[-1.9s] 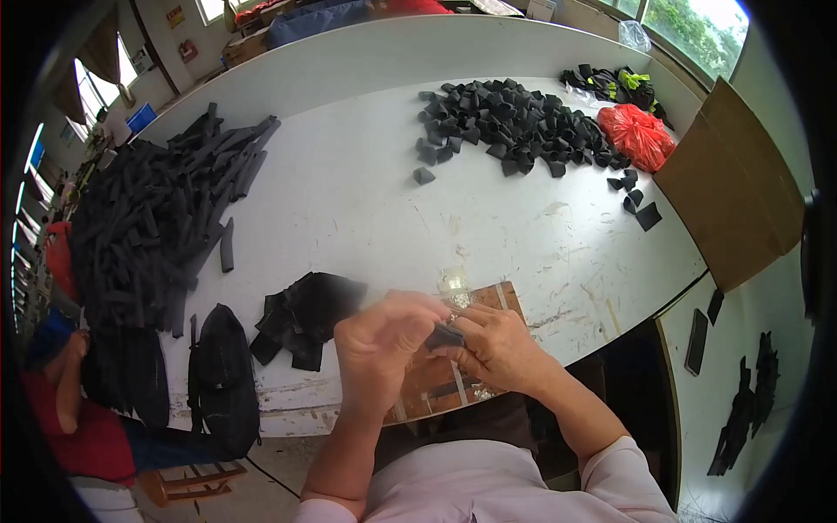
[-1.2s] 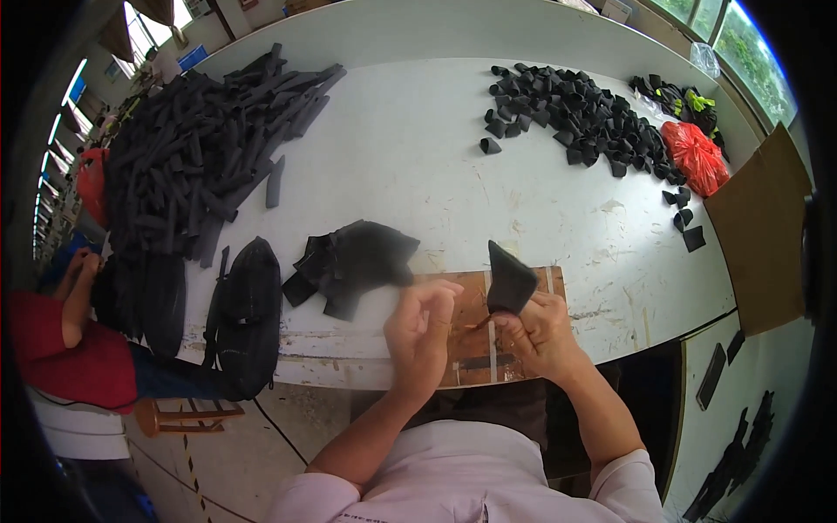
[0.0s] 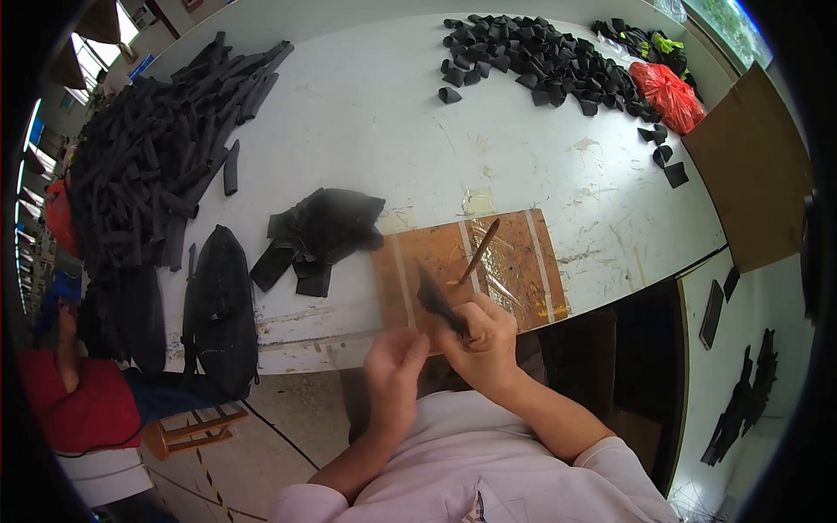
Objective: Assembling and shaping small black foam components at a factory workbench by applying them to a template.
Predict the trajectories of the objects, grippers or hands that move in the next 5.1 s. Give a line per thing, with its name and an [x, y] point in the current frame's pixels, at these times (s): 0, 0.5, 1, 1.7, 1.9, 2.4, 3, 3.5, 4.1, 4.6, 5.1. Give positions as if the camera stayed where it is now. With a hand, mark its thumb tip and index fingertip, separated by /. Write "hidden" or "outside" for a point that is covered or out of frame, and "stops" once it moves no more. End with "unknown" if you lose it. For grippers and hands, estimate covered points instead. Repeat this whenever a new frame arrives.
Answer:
black fabric sleeve: [439, 301] [448, 307] [450, 306] [442, 311] [457, 313] [422, 286] [442, 282] [457, 370] [437, 314] [465, 336] [464, 210]
left hand: [420, 340]/[419, 337] [440, 328]/[440, 319] [437, 329]/[437, 318] [430, 330]/[428, 323] [446, 326]/[442, 324] [438, 316]/[431, 309] [440, 310]/[435, 298] [442, 375]/[459, 333] [433, 311]/[433, 302] [450, 349]/[461, 316] [433, 214]/[458, 172]
right hand: [441, 325]/[456, 324] [454, 332]/[466, 331] [458, 335]/[469, 332] [453, 343]/[458, 341] [463, 350]/[465, 337] [458, 318]/[460, 314] [459, 316]/[463, 313] [468, 358]/[463, 352] [439, 328]/[452, 328] [477, 327]/[470, 318] [498, 193]/[501, 216]

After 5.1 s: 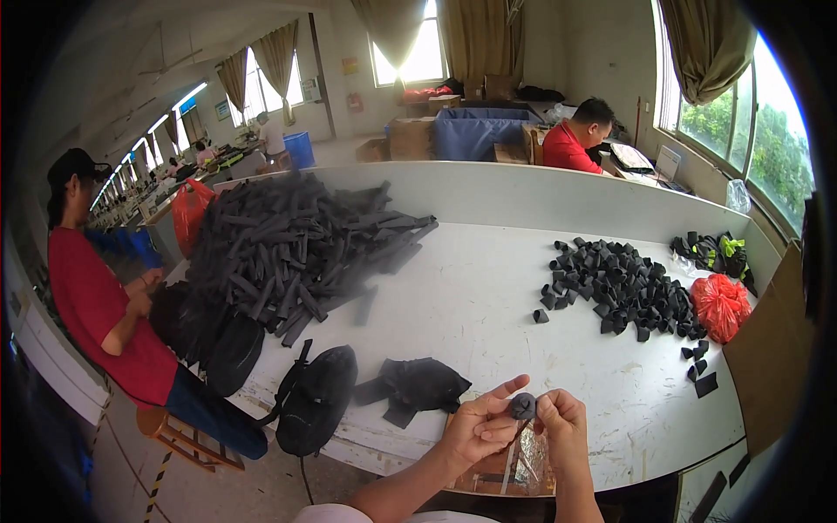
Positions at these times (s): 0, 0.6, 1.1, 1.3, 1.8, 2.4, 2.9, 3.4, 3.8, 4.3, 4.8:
black fabric sleeve: [522, 407] [514, 424] [509, 429] [502, 435] [504, 421] [525, 428] [525, 431] [509, 431] [633, 417] hidden hidden
left hand: [505, 404]/[527, 384] [506, 413]/[517, 402] [497, 418]/[513, 407] [490, 428]/[508, 419] [500, 421]/[501, 415] [532, 439]/[533, 435] [526, 411]/[528, 413] [496, 411]/[500, 411] [450, 418]/[449, 400] [420, 385]/[419, 384] [450, 439]/[446, 442]
right hand: [543, 402]/[541, 414] [529, 422]/[524, 433] [526, 418]/[515, 431] [517, 425]/[511, 440] [509, 439]/[528, 429] [508, 445]/[510, 443] [514, 445]/[516, 438] [512, 443]/[519, 444] [612, 433]/[589, 464] [552, 513]/[550, 520] [467, 469]/[473, 458]

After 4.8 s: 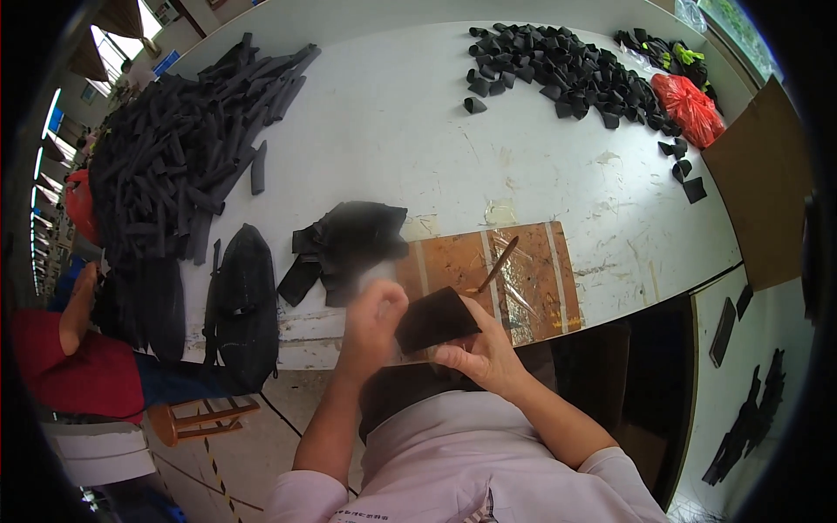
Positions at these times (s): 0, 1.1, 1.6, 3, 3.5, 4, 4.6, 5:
black fabric sleeve: [435, 320] [484, 335] [471, 339] [453, 260] [427, 311] [444, 343] [467, 384] [482, 411]
left hand: [402, 298]/[399, 303] [458, 331]/[457, 330] [452, 348]/[446, 339] [456, 311]/[452, 292] [420, 316]/[416, 297] [425, 368]/[428, 336] [437, 320]/[439, 317] [466, 403]/[485, 378]
right hand: [439, 337]/[443, 315] [472, 345]/[478, 335] [475, 346]/[480, 340] [476, 314]/[469, 303] [433, 310]/[421, 299] [434, 323]/[413, 314] [445, 316]/[447, 316] [478, 381]/[471, 369]

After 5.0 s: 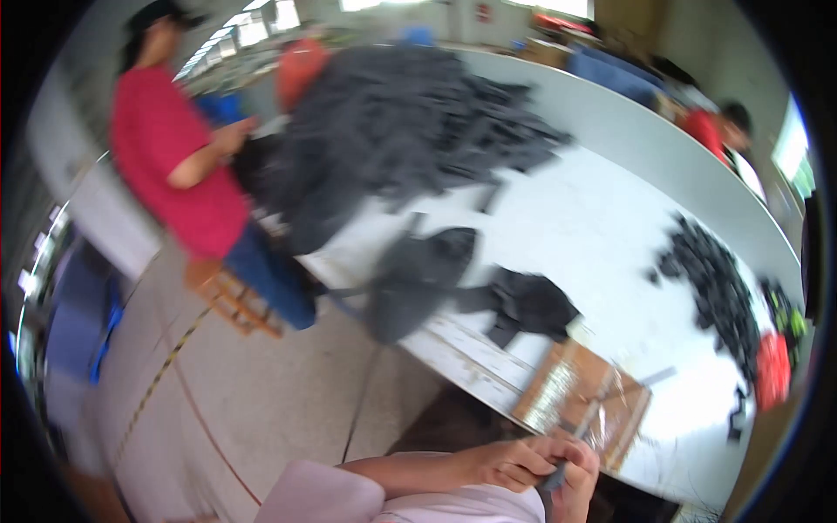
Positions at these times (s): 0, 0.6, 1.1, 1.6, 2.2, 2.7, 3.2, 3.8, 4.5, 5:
black fabric sleeve: [553, 477] [631, 382] [618, 387] [634, 367] [630, 387] [639, 379] [625, 379] [607, 506] hidden hidden
left hand: [556, 463]/[579, 454] [625, 365]/[633, 360] [614, 374]/[624, 371] [624, 366]/[627, 362] [634, 398]/[637, 390] [653, 362]/[655, 360] [631, 354]/[633, 359] [545, 328]/[542, 315] [534, 313]/[533, 305] [538, 325]/[535, 318]
right hand: [569, 455]/[561, 447] [644, 382]/[632, 390] [630, 381]/[616, 391] [649, 374]/[646, 376] [614, 400]/[618, 397] [625, 394]/[631, 386] [615, 397]/[615, 404] [594, 510]/[575, 519] [551, 459]/[552, 460] [542, 456]/[543, 459]

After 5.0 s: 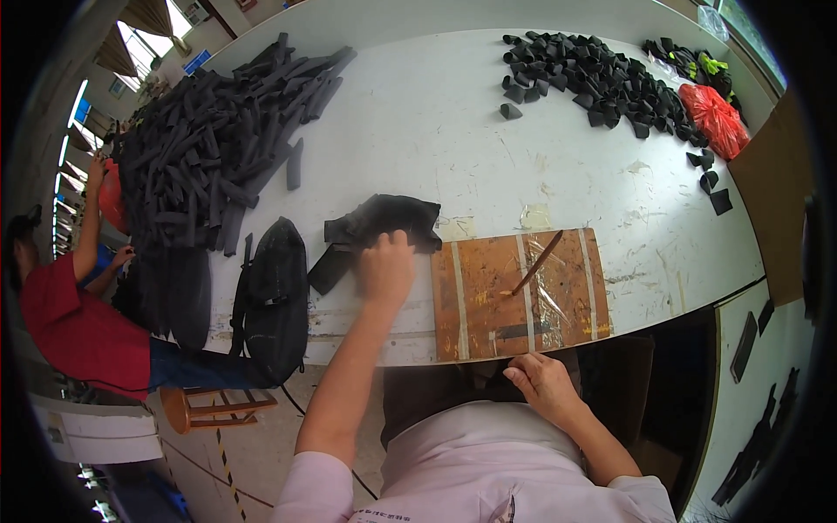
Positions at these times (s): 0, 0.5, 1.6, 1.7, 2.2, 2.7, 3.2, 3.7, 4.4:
black fabric sleeve: hidden [413, 250] [488, 314] [488, 311] [504, 354] [530, 234] [523, 270] [529, 257] [538, 252]
left hand: [410, 249]/[400, 246] [410, 262]/[406, 264] [468, 345]/[466, 322] [464, 337]/[461, 315] [512, 369]/[513, 334] [493, 221]/[524, 204] [507, 247]/[510, 226] [526, 250]/[516, 216] [525, 258]/[517, 261]
right hand: [508, 373]/[516, 370] [502, 371]/[509, 371] [490, 346]/[490, 348] [491, 346]/[492, 350] [513, 341]/[514, 346] [560, 212]/[559, 242] [533, 244]/[533, 264] [542, 234]/[539, 254] [526, 283]/[549, 279]

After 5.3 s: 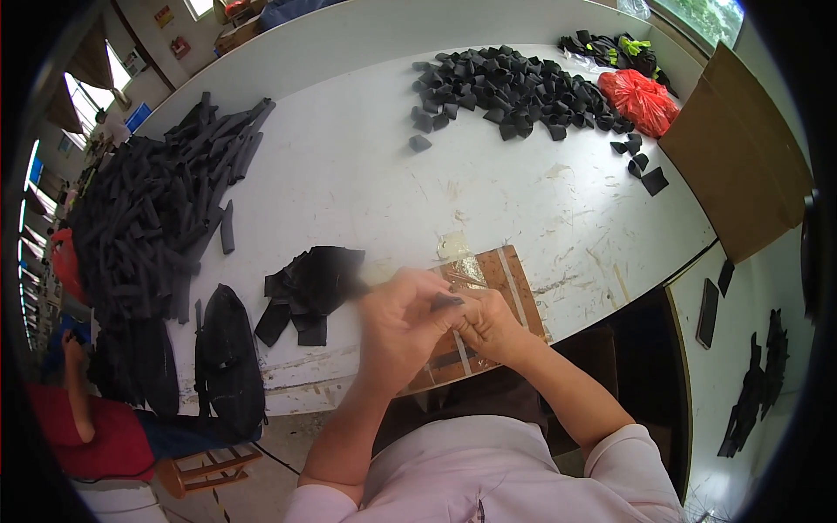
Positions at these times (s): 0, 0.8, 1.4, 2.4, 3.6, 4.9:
black fabric sleeve: [446, 302] [452, 303] [419, 300] hidden hidden hidden
left hand: [459, 308]/[449, 294] [440, 289]/[446, 278] [377, 287]/[389, 284] [327, 299]/[323, 299] [381, 367]/[385, 351] [391, 371]/[392, 370]
right hand: [438, 325]/[446, 311] [438, 318]/[446, 309] [434, 322]/[451, 319] [547, 394]/[559, 401] [417, 366]/[419, 360] [408, 380]/[404, 369]

